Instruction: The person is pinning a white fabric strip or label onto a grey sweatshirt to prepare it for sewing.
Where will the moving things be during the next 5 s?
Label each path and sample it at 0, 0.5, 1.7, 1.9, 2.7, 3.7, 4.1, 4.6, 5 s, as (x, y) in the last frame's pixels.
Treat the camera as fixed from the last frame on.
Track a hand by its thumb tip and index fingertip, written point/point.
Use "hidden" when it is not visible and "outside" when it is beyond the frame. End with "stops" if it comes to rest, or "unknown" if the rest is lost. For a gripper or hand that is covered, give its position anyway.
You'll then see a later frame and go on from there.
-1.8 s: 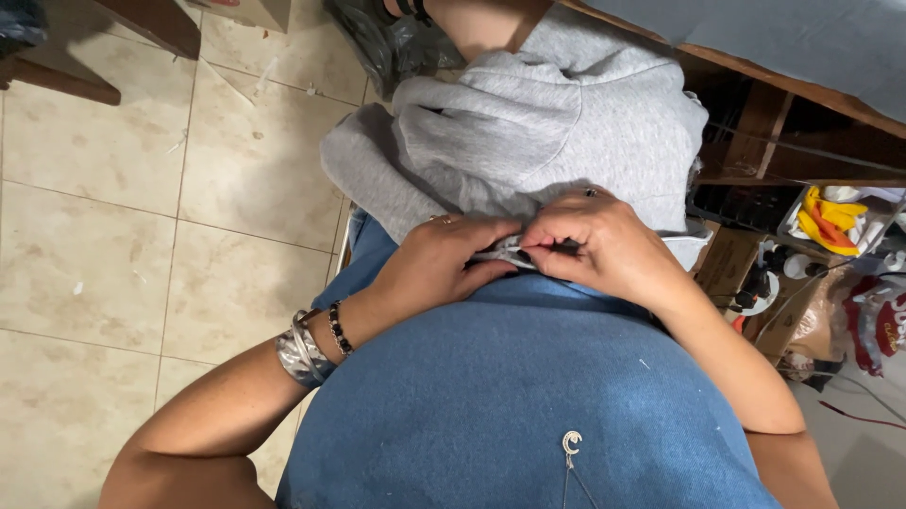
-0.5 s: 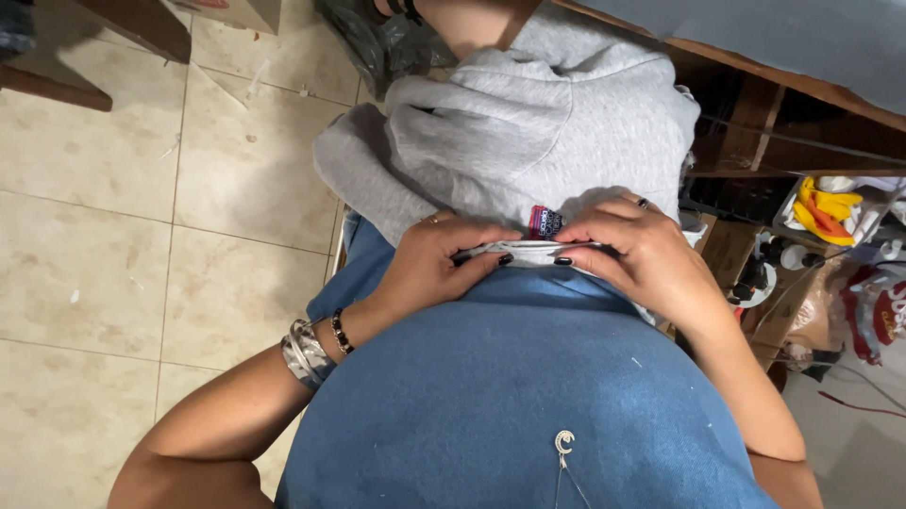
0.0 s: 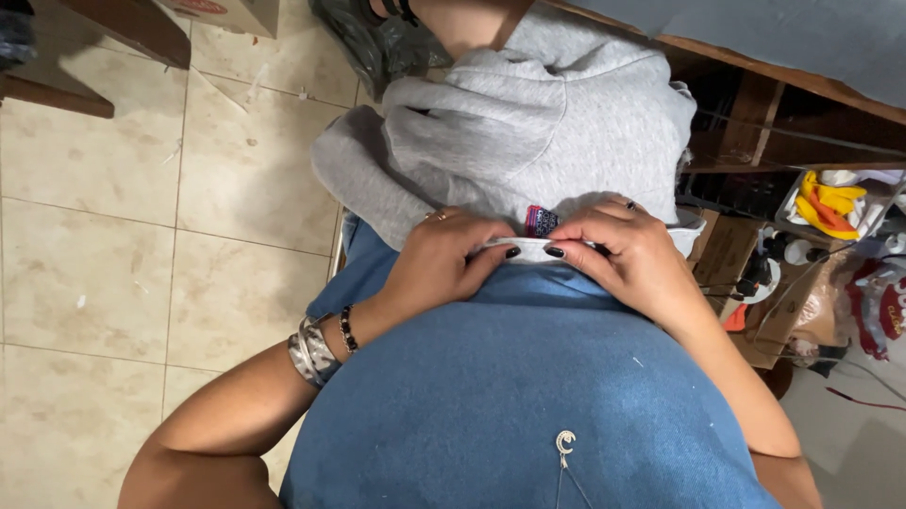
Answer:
grey sweatshirt: (521, 144) (520, 144) (523, 146) (519, 142) (512, 138) (513, 142) (518, 143) (517, 143) (499, 145)
left hand: (512, 247)/(517, 236) (513, 254)/(515, 230) (515, 255)/(517, 231) (508, 252)/(511, 236) (504, 245)/(506, 230) (502, 260)/(509, 247) (508, 263)/(511, 255) (503, 253)/(503, 237) (491, 257)/(490, 240)
right hand: (551, 250)/(550, 240) (532, 248)/(525, 241) (560, 254)/(553, 246) (560, 249)/(552, 238) (545, 251)/(533, 236) (554, 266)/(556, 220) (584, 265)/(593, 244) (559, 255)/(552, 237) (509, 254)/(500, 247)

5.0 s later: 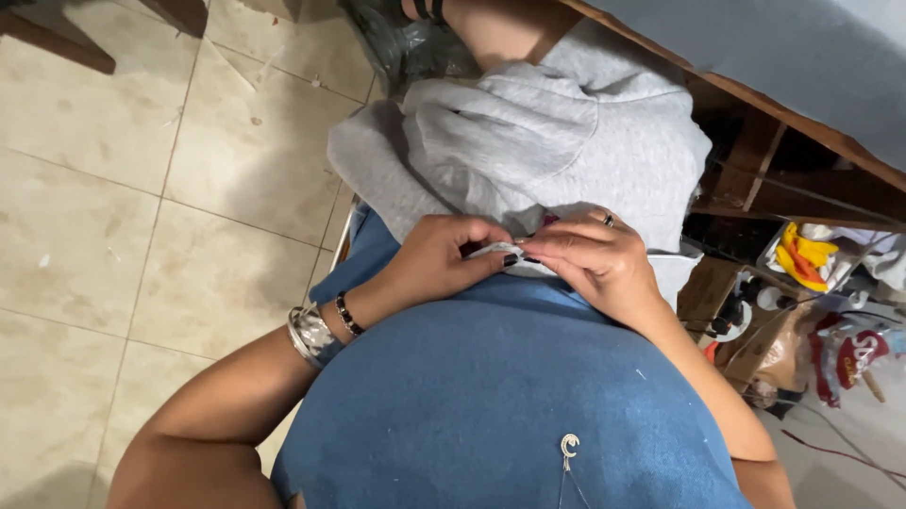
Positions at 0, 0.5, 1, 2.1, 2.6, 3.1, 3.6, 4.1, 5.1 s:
grey sweatshirt: (535, 150) (519, 152) stops
right hand: (530, 255)/(523, 248) (531, 247)/(526, 241) (526, 232)/(532, 231) (553, 234)/(548, 230) (508, 253)/(514, 253) (524, 236)/(528, 237) (502, 250)/(525, 256) (555, 198)/(571, 210) (521, 257)/(523, 255)

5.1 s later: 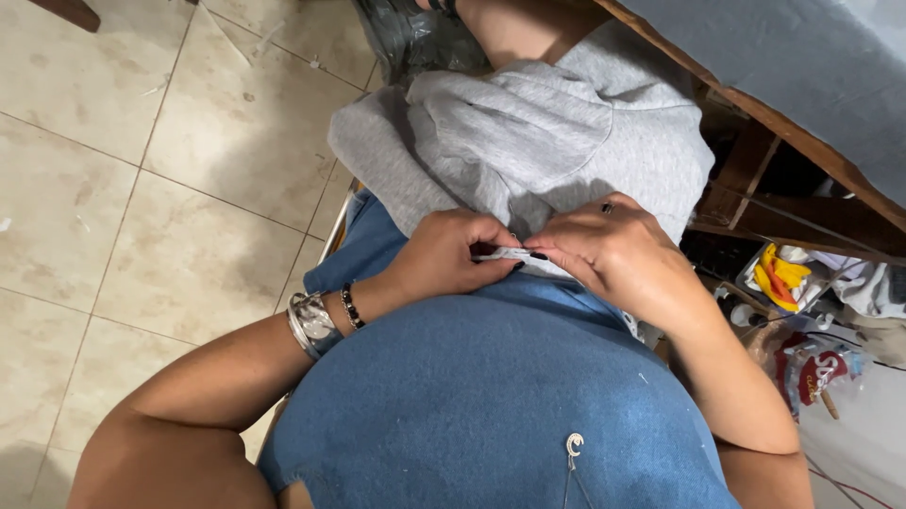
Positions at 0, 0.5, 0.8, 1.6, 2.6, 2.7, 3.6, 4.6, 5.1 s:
grey sweatshirt: (538, 150) (539, 150) (538, 153) (541, 151) (550, 155) (556, 154) (568, 158) stops
left hand: (516, 265)/(516, 244) (516, 264)/(515, 246) (514, 265)/(513, 247) (516, 267)/(507, 248) (514, 259)/(525, 241) (517, 260)/(529, 242) (532, 262)/(542, 245) stops
right hand: (534, 253)/(536, 252) (540, 239)/(556, 254) (585, 199)/(597, 215) (512, 240)/(513, 243) (606, 232)/(606, 223) (581, 258)/(567, 237) (575, 267)/(550, 249) (593, 278)/(596, 259) (595, 273)/(592, 260)

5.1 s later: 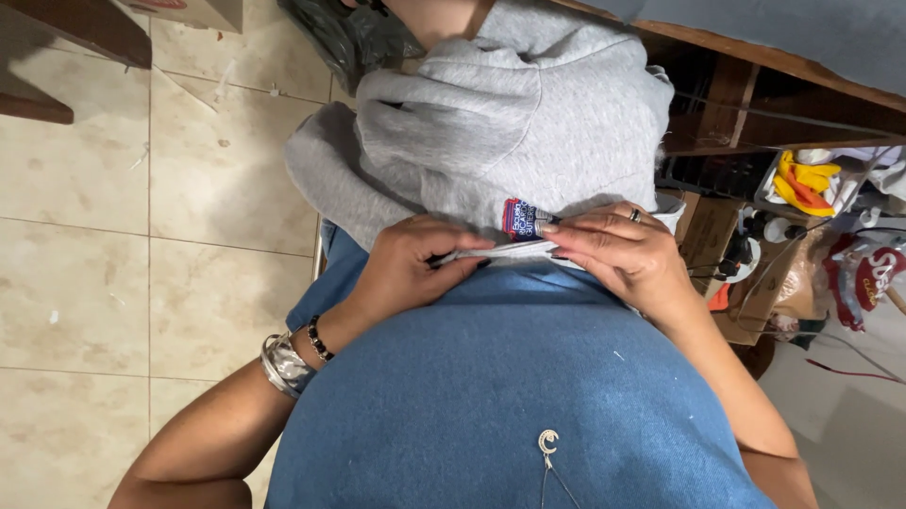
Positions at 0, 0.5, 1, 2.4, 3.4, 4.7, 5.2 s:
grey sweatshirt: (495, 136) (494, 136) (484, 137) (466, 142) (476, 139) (480, 137) (483, 149)
left hand: (483, 259)/(491, 241) (480, 252)/(484, 235) (468, 263)/(471, 243) (469, 262)/(459, 246) (468, 257)/(468, 238) (466, 259)/(466, 246) (464, 255)/(467, 246)
right hand: (555, 250)/(547, 239) (523, 255)/(516, 244) (492, 257)/(477, 251) (458, 256)/(485, 256) (503, 255)/(486, 233) (501, 232)/(502, 227) (628, 186)/(622, 188)

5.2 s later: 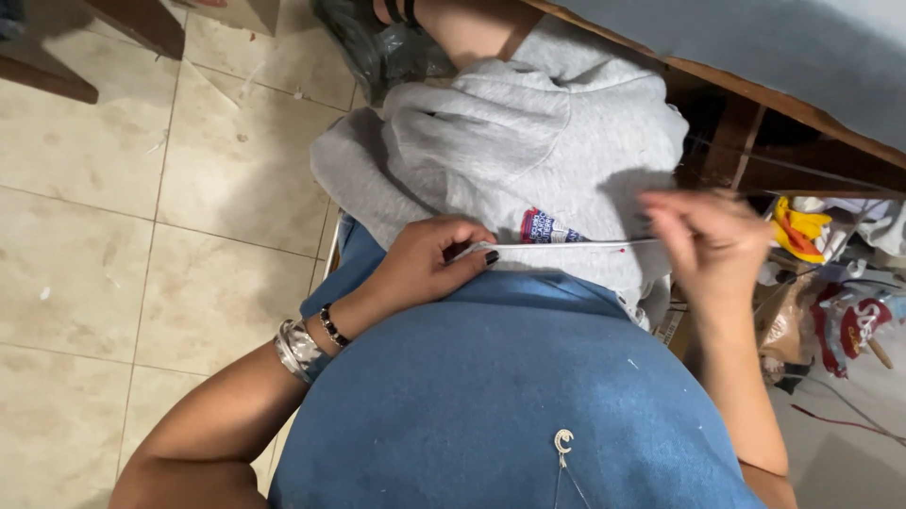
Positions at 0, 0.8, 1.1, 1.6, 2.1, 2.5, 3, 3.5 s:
grey sweatshirt: (517, 158) (524, 154) (538, 186) (539, 175) (533, 189) (536, 194) (522, 145) (510, 150)
sewing pin: hidden hidden hidden hidden outside outside (695, 163) (604, 220)
left hand: (489, 256)/(492, 249) (489, 257)/(492, 241) (490, 258)/(495, 252) (495, 251)/(499, 247) (494, 262)/(499, 260) (496, 263)/(498, 260) (498, 237)/(500, 219) (488, 249)/(491, 233)
right hand: (650, 205)/(644, 207) (547, 258)/(535, 230) (710, 195)/(732, 212) outside outside outside (725, 159)/(723, 152) (605, 219)/(605, 219)

